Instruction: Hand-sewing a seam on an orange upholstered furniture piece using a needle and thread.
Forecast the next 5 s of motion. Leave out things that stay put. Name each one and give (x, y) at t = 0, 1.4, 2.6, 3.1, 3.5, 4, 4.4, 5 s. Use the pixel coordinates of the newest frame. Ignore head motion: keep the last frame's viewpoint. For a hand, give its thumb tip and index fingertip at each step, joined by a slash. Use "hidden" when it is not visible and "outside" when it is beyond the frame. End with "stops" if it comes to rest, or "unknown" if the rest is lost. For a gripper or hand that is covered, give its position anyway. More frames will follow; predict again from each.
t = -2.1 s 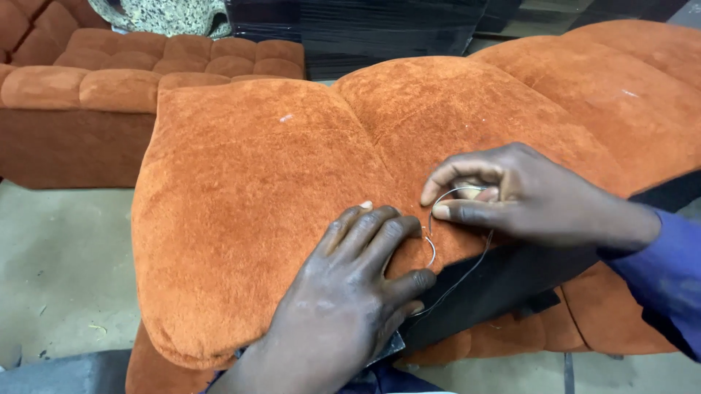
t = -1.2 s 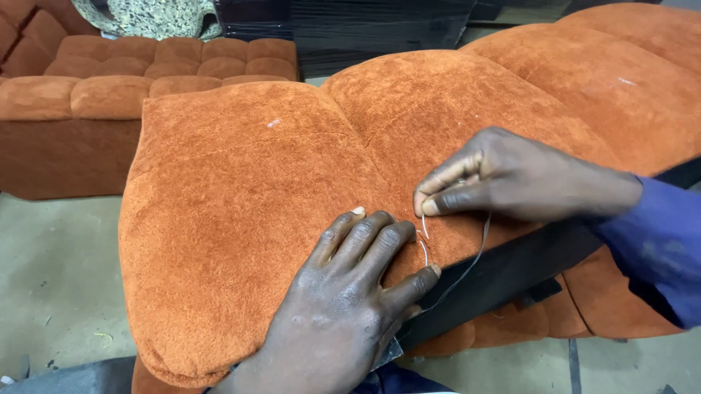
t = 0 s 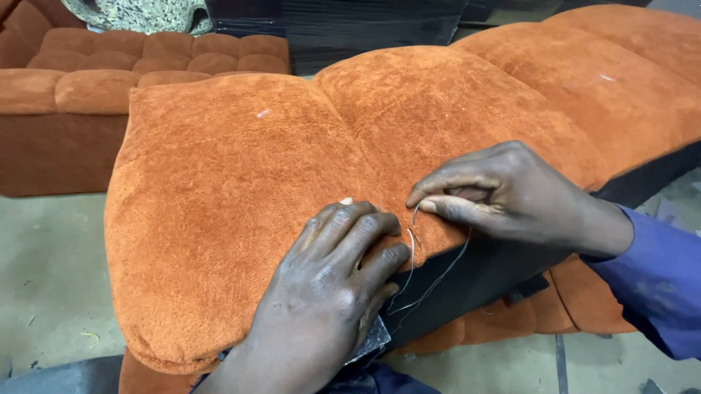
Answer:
curved needle with white thread: (416, 210) (410, 206) (411, 200) (409, 202) (408, 202) (413, 216) (412, 207) (414, 224)
left hand: (404, 273)/(404, 257) (418, 284)/(406, 257) (413, 287)/(405, 257) (415, 287)/(405, 259) (413, 284)/(407, 261) (414, 271)/(399, 260) stops
right hand: (425, 210)/(412, 203) (417, 200)/(406, 199) (423, 190)/(412, 181) (425, 194)/(413, 181) (417, 195)/(400, 191) (420, 207)/(407, 210) (413, 197)/(408, 206) (413, 221)/(420, 233)

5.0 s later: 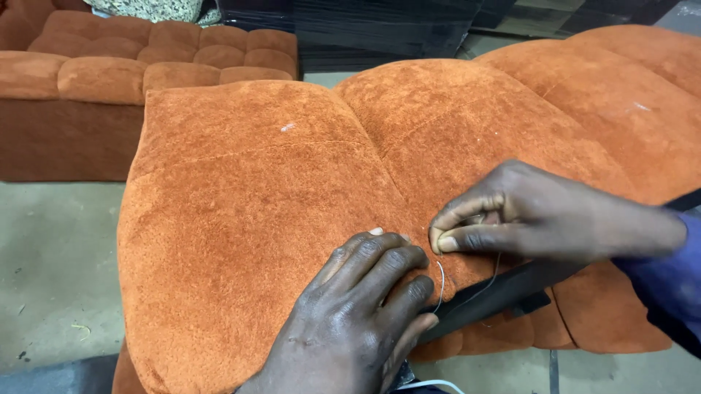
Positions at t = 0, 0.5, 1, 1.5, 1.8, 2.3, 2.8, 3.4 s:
curved needle with white thread: (439, 252) (446, 275) (497, 267) (670, 276) (506, 165) (450, 210) (426, 209) (466, 209)
left hand: (442, 312)/(428, 294) (435, 305)/(432, 281) (454, 325)/(435, 322) (482, 340)/(471, 338) (416, 251)/(424, 183) (450, 305)/(439, 270) (463, 311)/(441, 271) (492, 304)/(456, 269)
right hand: (441, 250)/(444, 260) (447, 246)/(447, 249) (489, 309)/(495, 266) (695, 348)/(682, 306) (574, 154)/(606, 113) (456, 228)/(452, 215) (429, 216)/(425, 219) (464, 180)/(448, 173)

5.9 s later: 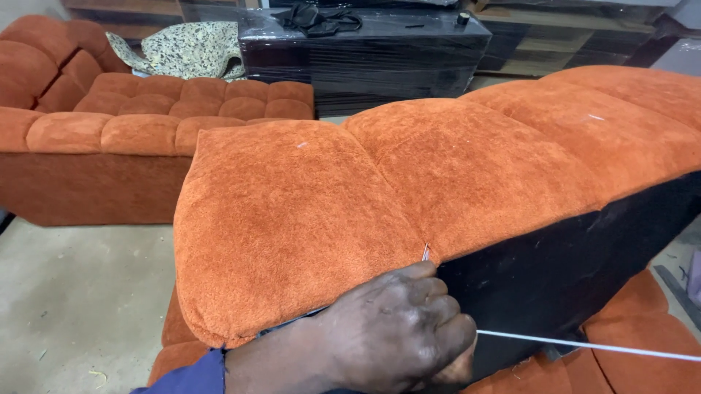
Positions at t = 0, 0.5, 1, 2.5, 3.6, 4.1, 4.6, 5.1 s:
curved needle with white thread: (526, 338) hidden hidden (423, 223) (421, 232) (422, 219) (418, 222) (417, 227)
left hand: (452, 346)/(449, 331) (434, 255)/(425, 229) (435, 304)/(418, 250) (429, 307)/(409, 257) (424, 304)/(417, 265) (421, 300)/(414, 262) (423, 300)/(415, 263) (419, 293)/(403, 244)

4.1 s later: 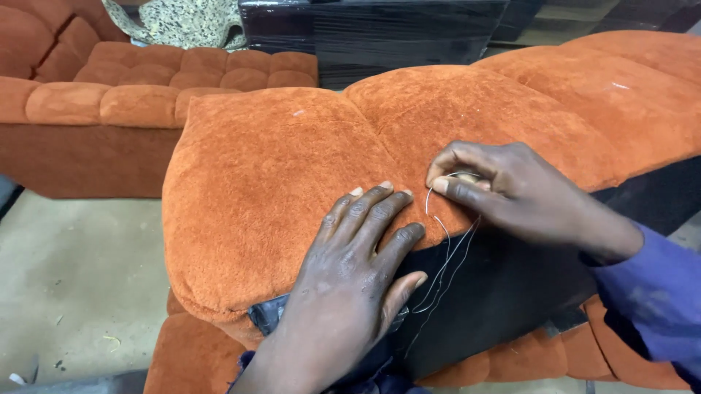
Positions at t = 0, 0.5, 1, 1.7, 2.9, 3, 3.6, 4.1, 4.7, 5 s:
curved needle with white thread: (430, 189) (426, 194) (425, 199) (430, 177) (424, 186) (424, 185) (426, 185) (428, 188) (427, 184) (429, 208)
left hand: (426, 272)/(420, 233) (429, 272)/(421, 234) (424, 265)/(410, 214) (417, 248)/(407, 213) (430, 188)/(434, 183) (429, 187)/(433, 182) (430, 187)/(429, 190) (429, 198)/(426, 201) (403, 178)/(408, 172) (399, 168)/(398, 167)
right hand: (435, 186)/(431, 189) (429, 184)/(423, 183) (427, 192)/(416, 197) (435, 177)/(426, 168) (446, 152)/(441, 162) (443, 149)/(438, 160) (436, 146)/(430, 159) (437, 150)/(432, 166) (435, 156)/(432, 176) (419, 183)/(424, 202)

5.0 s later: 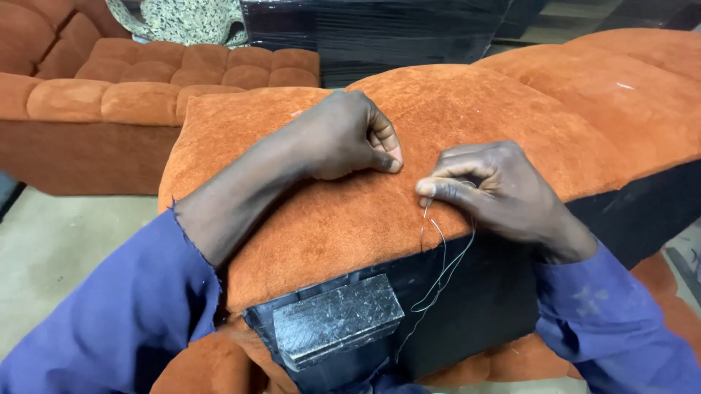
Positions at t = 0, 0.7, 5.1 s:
left hand: (396, 170)/(395, 169) (400, 204)/(390, 190) (418, 271)/(414, 204)

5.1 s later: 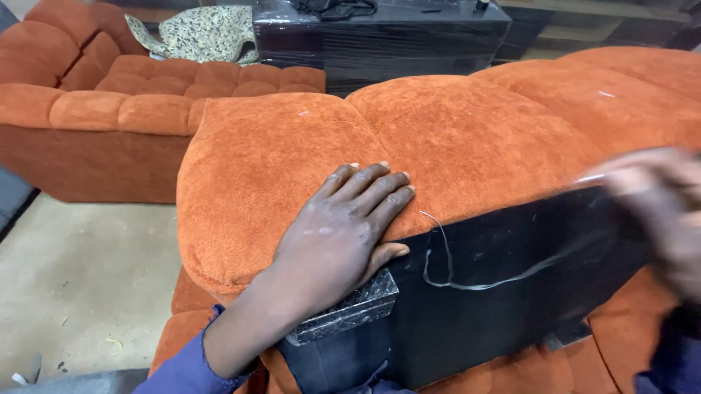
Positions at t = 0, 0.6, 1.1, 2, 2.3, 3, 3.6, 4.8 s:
curved needle with white thread: hidden (424, 190) (425, 192) (424, 205) (429, 192) (428, 181) (416, 185) (425, 204)
left hand: (415, 249)/(412, 191) (408, 244)/(412, 214) (409, 238)/(412, 216) (407, 241)/(410, 209) (405, 242)/(410, 207) (406, 243)/(408, 209) (407, 243)/(409, 206) (401, 236)/(398, 205)

